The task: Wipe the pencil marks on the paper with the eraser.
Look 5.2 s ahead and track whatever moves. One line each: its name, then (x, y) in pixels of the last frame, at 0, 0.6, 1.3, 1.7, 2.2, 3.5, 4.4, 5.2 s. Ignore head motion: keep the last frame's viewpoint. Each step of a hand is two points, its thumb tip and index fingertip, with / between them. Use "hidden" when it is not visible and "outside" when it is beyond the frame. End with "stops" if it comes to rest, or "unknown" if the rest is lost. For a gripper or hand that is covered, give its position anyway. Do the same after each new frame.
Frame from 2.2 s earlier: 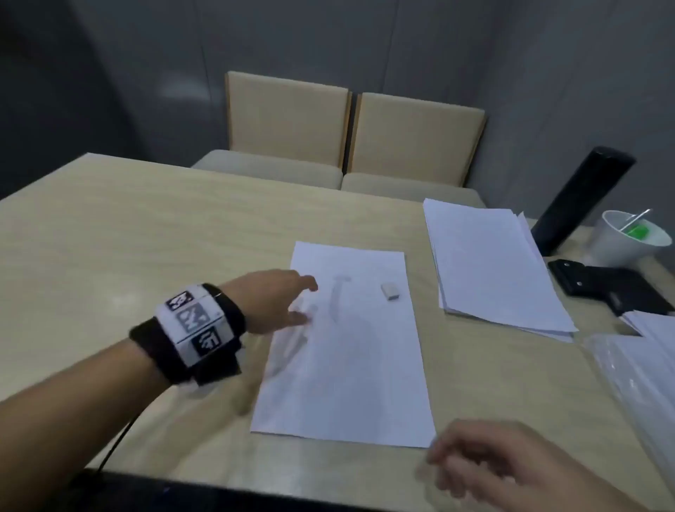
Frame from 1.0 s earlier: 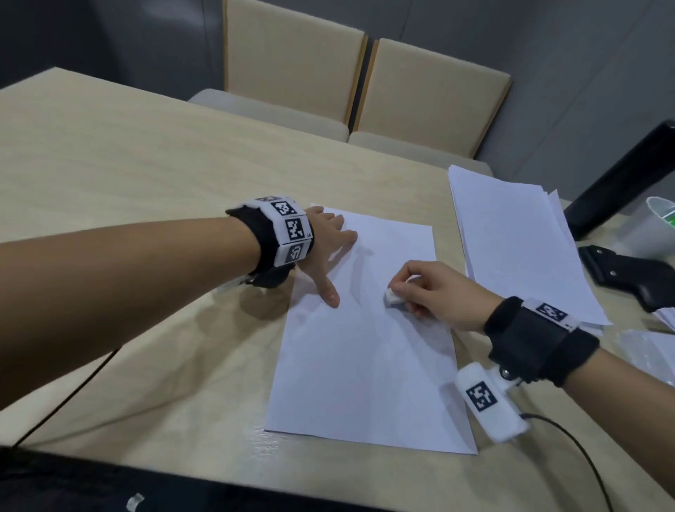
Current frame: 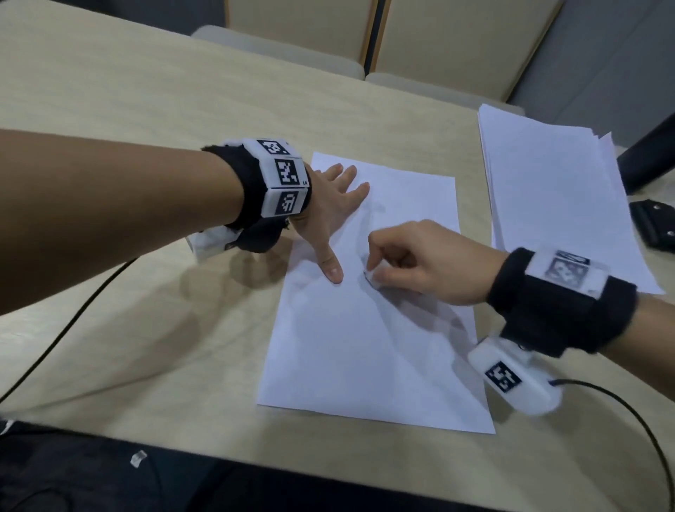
small white eraser: (371, 278) (377, 254) (380, 240) (367, 276) (360, 241) (362, 240) (369, 261) (369, 234)
right hand: (371, 273)/(379, 273) (379, 246)/(389, 249) (385, 239)/(393, 240) (367, 271)/(374, 272) (364, 238)/(370, 239) (365, 235)/(370, 237) (368, 257)/(375, 255) (370, 228)/(378, 229)

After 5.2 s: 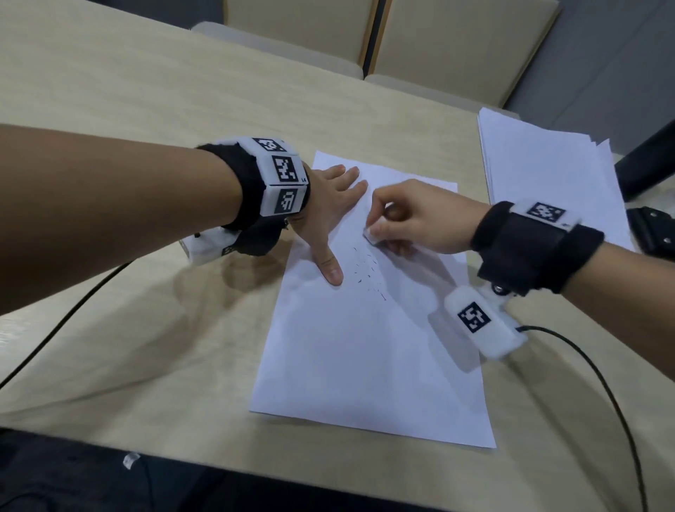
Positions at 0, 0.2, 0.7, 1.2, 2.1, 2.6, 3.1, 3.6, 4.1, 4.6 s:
small white eraser: (370, 235) (372, 195) (366, 226) (366, 202) (381, 198) (383, 223) (382, 207) (377, 208) (382, 231) (424, 204)
left hand: (343, 282)/(362, 175) (350, 279)/(360, 177) (358, 268)/(362, 172) (356, 268)/(358, 170) (355, 270)/(358, 174) (355, 275)/(368, 190) (356, 272)/(365, 185) (356, 272)/(373, 180) (359, 273)/(372, 181) (361, 261)/(369, 186)
right hand: (371, 230)/(379, 231) (376, 187)/(378, 189) (366, 219)/(367, 219) (368, 198)/(372, 198) (384, 193)/(390, 194) (386, 216)/(391, 217) (386, 202)/(389, 205) (381, 203)/(384, 206) (381, 226)/(384, 229) (427, 199)/(425, 202)

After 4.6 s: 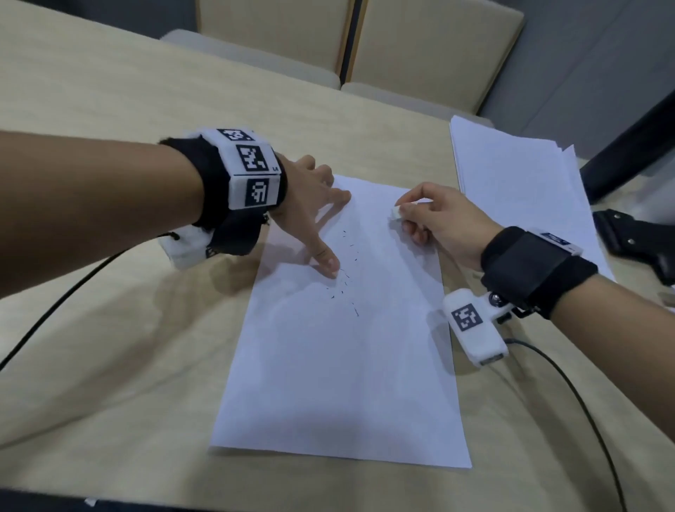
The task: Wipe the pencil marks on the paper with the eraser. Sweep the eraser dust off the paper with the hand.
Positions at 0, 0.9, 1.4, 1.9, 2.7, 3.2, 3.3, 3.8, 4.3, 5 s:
small white eraser: (397, 213) (350, 231) (429, 267) (371, 159) (356, 166) stops
white paper sheet with pencil marks: (351, 311) (351, 311) (357, 317) (349, 322) (337, 321) (370, 341) (370, 346) (373, 362) stops
left hand: (334, 274)/(342, 196) (321, 266)/(334, 194) (326, 266)/(338, 202) (330, 238)/(344, 204) (348, 252)/(337, 199) (399, 344)/(387, 264) (336, 336)/(342, 254) (311, 404)/(332, 285) (314, 392)/(332, 286) (315, 393)/(330, 290)
right hand: (400, 209)/(399, 211) (353, 222)/(357, 228) (434, 264)/(427, 269) (369, 157)/(371, 158) outside/(406, 419) outside/(447, 453) outside/(440, 455) (391, 327)/(359, 307) (411, 323)/(386, 306) (570, 376)/(570, 346)

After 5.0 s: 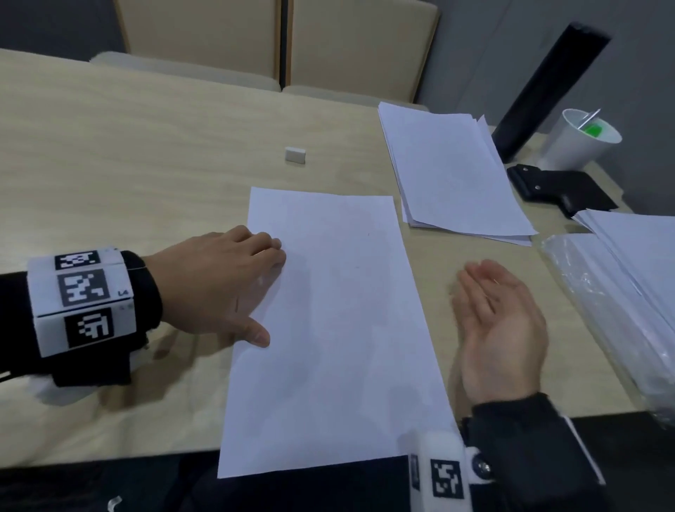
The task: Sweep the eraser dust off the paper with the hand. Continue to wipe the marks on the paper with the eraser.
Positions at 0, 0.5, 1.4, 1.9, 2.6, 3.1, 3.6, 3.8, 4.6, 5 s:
small white eraser: (295, 155) (295, 155) (295, 155) (295, 155) (295, 155) (295, 155) (291, 155) (290, 149) (312, 228) (309, 251)
left hand: (281, 343)/(285, 263) (281, 345)/(278, 267) (279, 344)/(278, 265) (277, 343)/(277, 260) (270, 325)/(265, 262) (244, 243)/(250, 185) (250, 285)/(272, 206) (251, 283)/(272, 204) (279, 290)/(306, 208) (277, 290)/(306, 208)
right hand: (485, 291)/(482, 269) (435, 273)/(434, 258) (387, 222)/(379, 218) (328, 244)/(308, 242) (408, 285)/(386, 267) (368, 127)/(348, 115) (303, 163)/(296, 164) (302, 155)/(296, 154) (309, 228)/(318, 227) (307, 248)/(315, 247)

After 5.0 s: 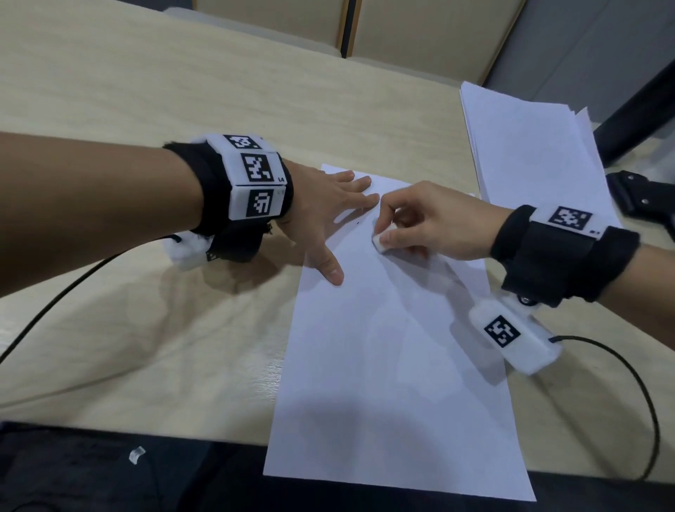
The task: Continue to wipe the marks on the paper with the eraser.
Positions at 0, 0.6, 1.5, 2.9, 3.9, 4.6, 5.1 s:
small white eraser: (379, 242) (371, 254) (380, 266) (383, 221) (376, 246) (398, 237) (523, 265)
left hand: (340, 280)/(377, 193) (343, 281)/(374, 192) (341, 280)/(372, 190) (344, 279)/(377, 189) (346, 280)/(375, 190) (347, 286)/(366, 188) (348, 285)/(367, 180)
right hand: (377, 238)/(385, 239) (369, 253)/(378, 253) (378, 262)/(382, 265) (384, 215)/(390, 216) (376, 241)/(381, 246) (404, 232)/(385, 225) (523, 268)/(510, 257)

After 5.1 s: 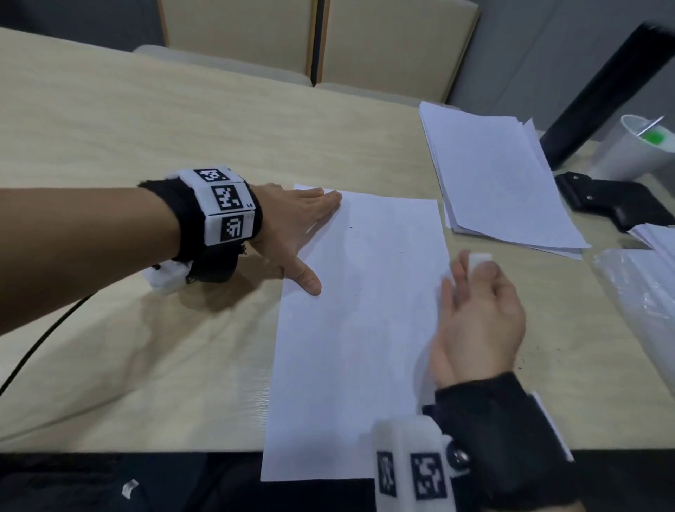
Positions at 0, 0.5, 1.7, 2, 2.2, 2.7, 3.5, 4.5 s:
small white eraser: (480, 262) (477, 243) (459, 254) (370, 267) (483, 267) (494, 286) (396, 238) (374, 273)
right hand: (480, 265)/(469, 255) (469, 242)/(467, 241) (467, 253)/(460, 245) (379, 259)/(368, 254) (487, 268)/(478, 261) (498, 288)/(492, 280) (398, 235)/(392, 231) (379, 262)/(374, 268)

